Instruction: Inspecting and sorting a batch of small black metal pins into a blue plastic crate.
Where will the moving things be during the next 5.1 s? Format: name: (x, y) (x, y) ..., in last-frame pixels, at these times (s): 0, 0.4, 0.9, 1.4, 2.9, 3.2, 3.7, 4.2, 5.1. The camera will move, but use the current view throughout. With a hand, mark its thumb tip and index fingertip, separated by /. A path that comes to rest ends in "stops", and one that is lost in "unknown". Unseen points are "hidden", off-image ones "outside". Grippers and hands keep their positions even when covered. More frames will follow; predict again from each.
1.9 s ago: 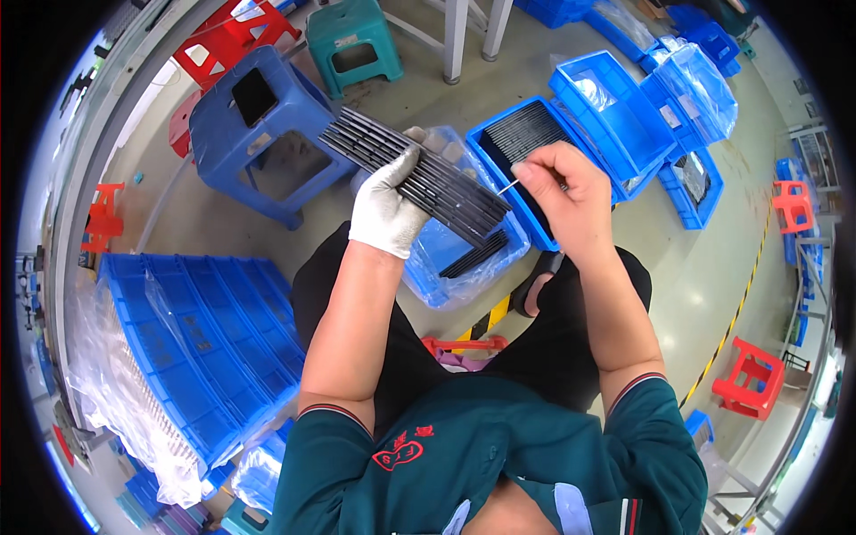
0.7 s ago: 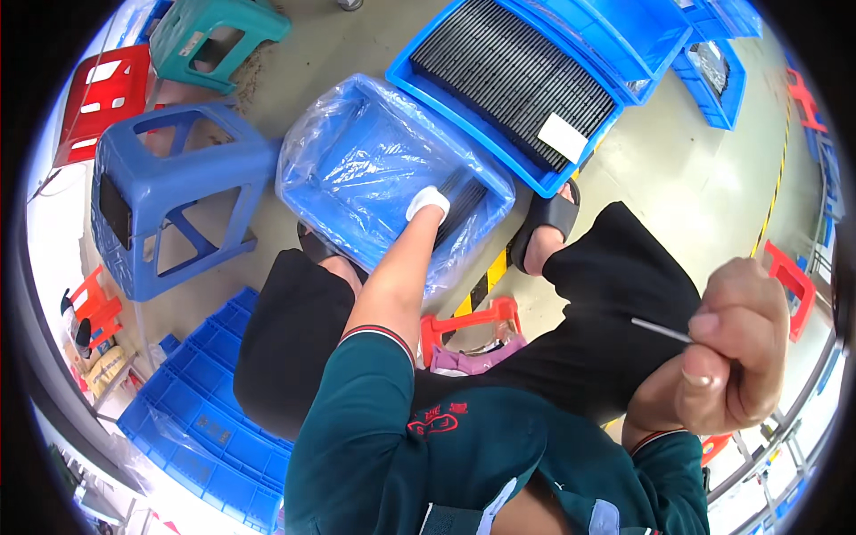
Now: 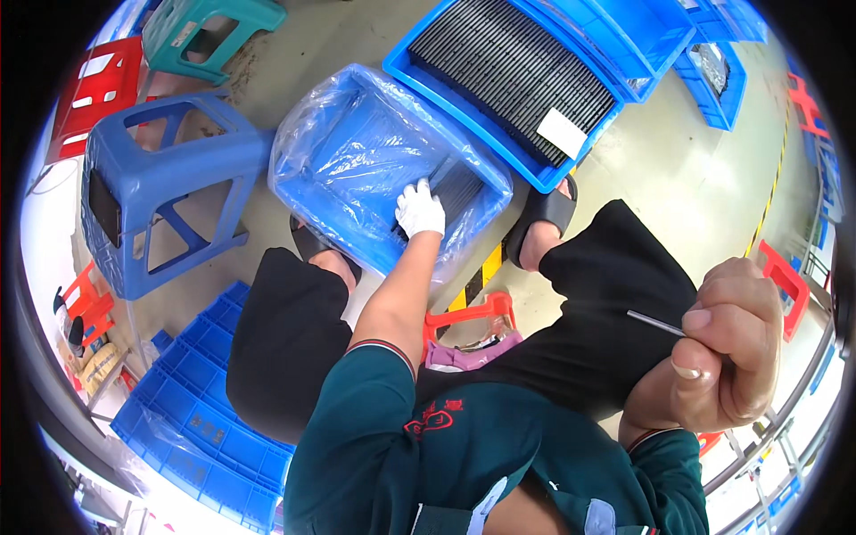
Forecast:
bundle of black strips: hidden hidden hidden hidden hidden hidden (517, 63) (510, 61) (486, 128)
thin metal pin: (657, 322) (651, 316) (650, 303) (716, 284) hidden hidden hidden hidden (603, 342)
left hand: (436, 198)/(424, 179) (443, 202)/(434, 182) (449, 209)/(443, 192) (449, 198)/(447, 185) (548, 105)/(535, 78) (539, 96)/(526, 72) (515, 70)/(505, 62) (505, 70)/(504, 59) (483, 117)/(503, 93)
right hand: (629, 377)/(690, 323) (627, 358)/(690, 309) (665, 315)/(690, 303) (723, 284)/(751, 283) (646, 385)/(661, 364) (646, 388)/(660, 369) (658, 386)/(674, 367) (655, 394)/(663, 371) (609, 333)/(627, 323)

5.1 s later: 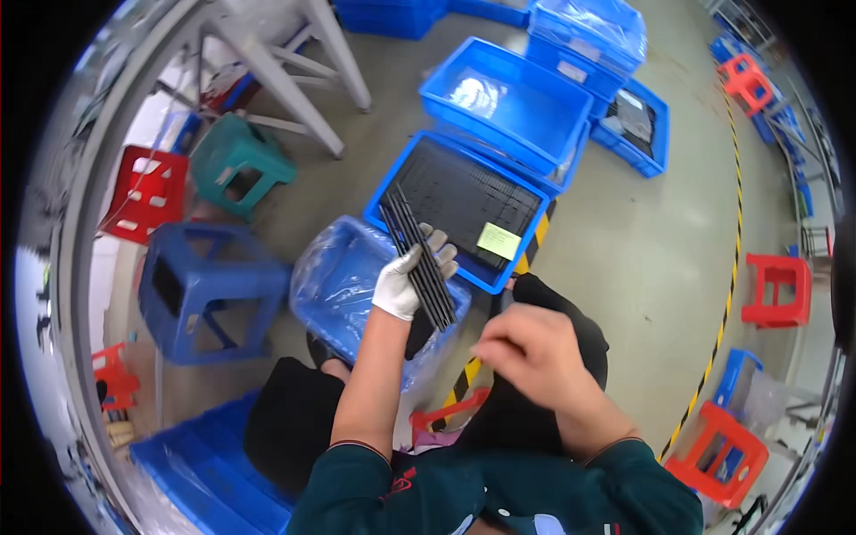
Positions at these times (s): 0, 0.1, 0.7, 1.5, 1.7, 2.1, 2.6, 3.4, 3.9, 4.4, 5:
bundle of black strips: (417, 257) (413, 277) (410, 423) (313, 373) (294, 372) (301, 383) (300, 393) (257, 361) (240, 358) (248, 351) (246, 351)
thin metal pin: (472, 357) (471, 334) hidden hidden hidden hidden (357, 370) (344, 328) (312, 327) (316, 339) (323, 339)
left hand: (412, 250)/(426, 231) (406, 270)/(419, 247) (405, 404)/(429, 388) (280, 360)/(286, 339) (266, 372)/(268, 339) (274, 386)/(269, 333) (286, 387)/(268, 345) (223, 346)/(227, 325) (207, 346)/(208, 322) (218, 340)/(219, 316) (219, 340)/(219, 317)
right hand: (475, 350)/(488, 342) (472, 319)/(481, 316) (345, 386)/(350, 383) (382, 313)/(373, 331) (376, 312)/(365, 330) (383, 312)/(373, 326) (368, 346)/(359, 356) (351, 305)/(347, 308) (322, 327)/(328, 316) (317, 361)/(339, 352) (325, 361)/(342, 351)

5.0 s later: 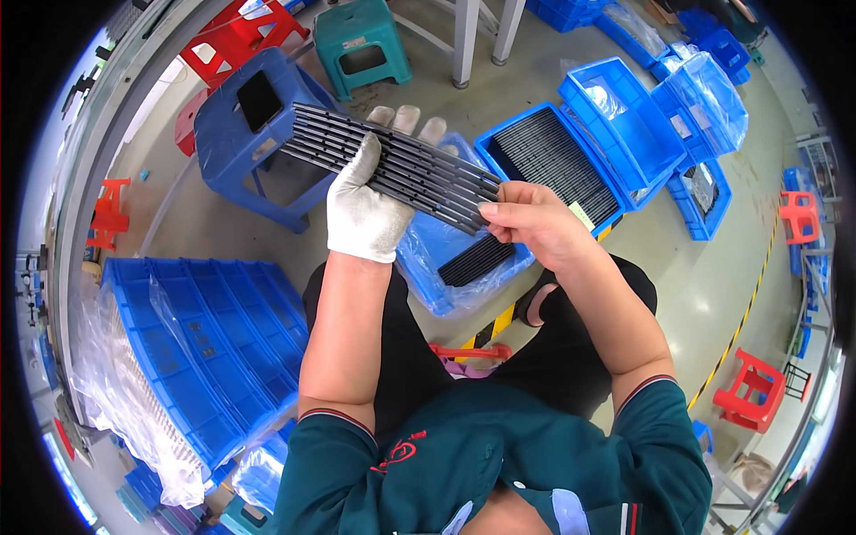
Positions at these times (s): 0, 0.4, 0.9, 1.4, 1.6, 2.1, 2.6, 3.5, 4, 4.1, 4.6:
bundle of black strips: (393, 163) (393, 165) (389, 167) (393, 170) (394, 171) (392, 172) (391, 174) (404, 182) (410, 183) stops
thin metal pin: (490, 191) (489, 196) (486, 192) (489, 191) (490, 193) (483, 204) (486, 205) (493, 203) (485, 214) (489, 207) (494, 206)
left hand: (366, 136)/(386, 113) (362, 138)/(383, 113) (360, 136)/(380, 116) (369, 138)/(388, 119) (371, 139)/(389, 122) (371, 139)/(386, 124) (371, 144)/(384, 128) (399, 149)/(408, 136) (405, 151)/(413, 142) stops
right hand: (484, 211)/(496, 213) (485, 215)/(502, 218) (495, 200)/(492, 202) (492, 201)/(493, 204) (492, 202)/(493, 203) (488, 209)/(491, 214) (497, 211)/(493, 202) (505, 197)/(497, 193) (498, 206)/(499, 196) (495, 209)/(497, 201) (507, 202)/(507, 195)

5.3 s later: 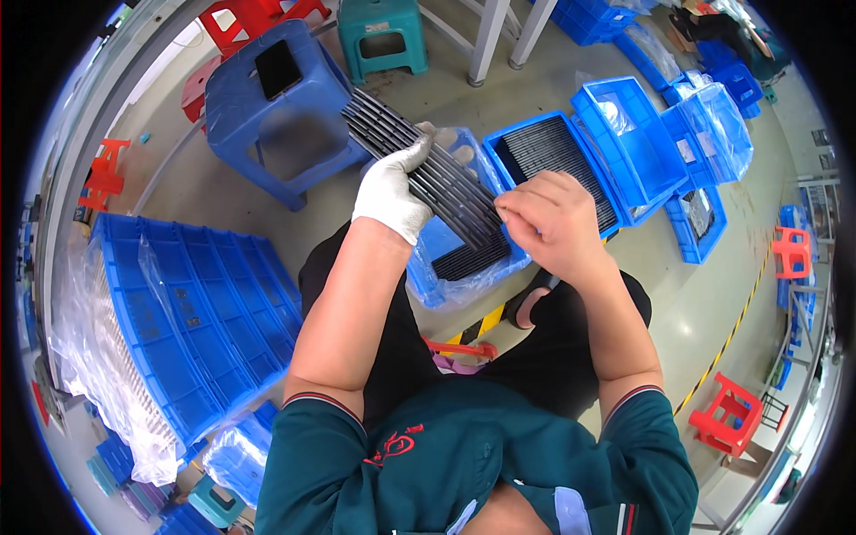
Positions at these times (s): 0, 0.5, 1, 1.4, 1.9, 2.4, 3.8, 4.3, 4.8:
bundle of black strips: (425, 166) (423, 165) (428, 151) (443, 149) (421, 159) (418, 162) (424, 161) (410, 154) (413, 155)
thin metal pin: (507, 201) (505, 202) hidden hidden hidden (495, 205) hidden (487, 210) (485, 208)
left hand: (423, 136)/(430, 127) (421, 136)/(428, 130) (430, 134)/(435, 123) (443, 128)/(448, 120) (421, 129)/(432, 121) (410, 132)/(423, 124) (415, 129)/(423, 121) (405, 123)/(414, 116) (406, 126)/(415, 119)
right hand: (508, 212)/(507, 205) (517, 199)/(519, 195) (518, 199)/(518, 195) (522, 200)/(520, 196) (506, 206)/(509, 200) (510, 199)/(512, 195) (499, 218)/(494, 213) (500, 209)/(502, 203) (499, 219)/(493, 214)

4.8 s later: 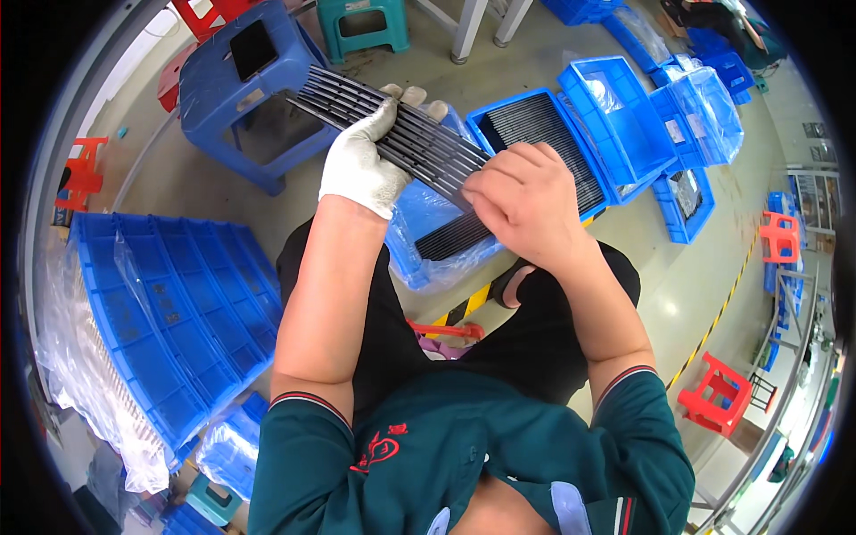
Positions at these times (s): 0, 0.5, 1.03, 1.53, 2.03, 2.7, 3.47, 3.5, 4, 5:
bundle of black strips: (393, 130) (393, 126) (397, 120) (392, 135) (409, 137) (395, 193) (423, 210) (425, 212) (431, 231) (443, 227)
thin metal pin: (471, 183) (470, 181) (478, 175) (462, 197) hidden hidden (640, 271) (641, 273) (664, 278) (656, 277)
left hand: (385, 100)/(395, 93) (385, 94)/(395, 85) (390, 91)/(402, 82) (382, 101)/(393, 89) (407, 110)/(418, 98) (414, 154)/(406, 172) (441, 216)/(430, 218) (439, 218)/(429, 220) (446, 224)/(440, 221) (419, 233)/(418, 229)
right hand: (485, 195)/(480, 190) (484, 181)/(488, 177) (489, 175)/(491, 170) (477, 191)/(481, 184) (502, 157)/(508, 157) (588, 187)/(586, 182) (646, 277)/(653, 265) (647, 278)/(653, 265) (663, 283)/(671, 275) (656, 286)/(661, 274)

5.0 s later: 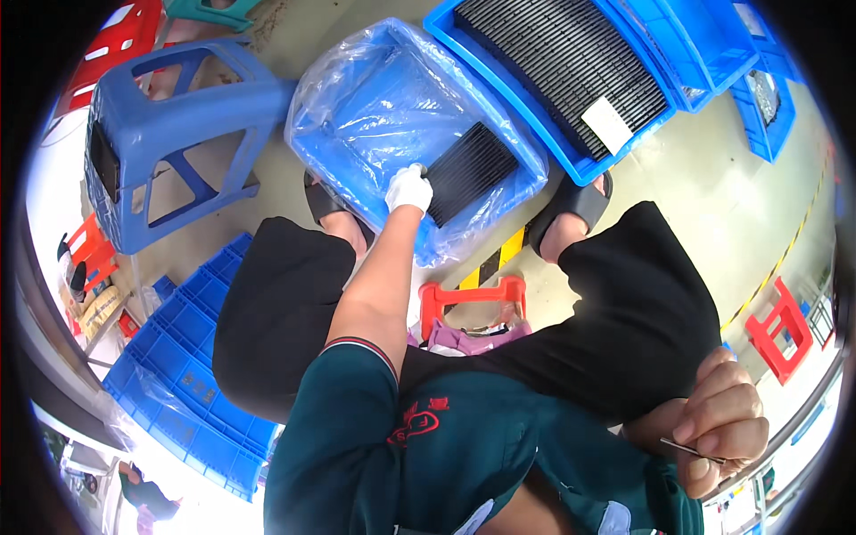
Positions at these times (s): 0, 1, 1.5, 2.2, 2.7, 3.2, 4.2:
thin metal pin: (689, 449) (675, 439) (669, 425) (671, 431) (647, 445) (656, 433) (654, 415)
left hand: (422, 179)/(421, 171) (447, 167)/(435, 145) (442, 161)/(435, 145) (410, 186)/(419, 182) (404, 186)/(414, 187) (444, 171)/(438, 158) (474, 100)/(468, 79)
right hand: (677, 468)/(699, 449) (661, 458)/(684, 434) (659, 451)/(681, 420) (657, 454)/(682, 425) (641, 451)/(663, 430) (646, 448)/(668, 429) (655, 416)/(664, 416)

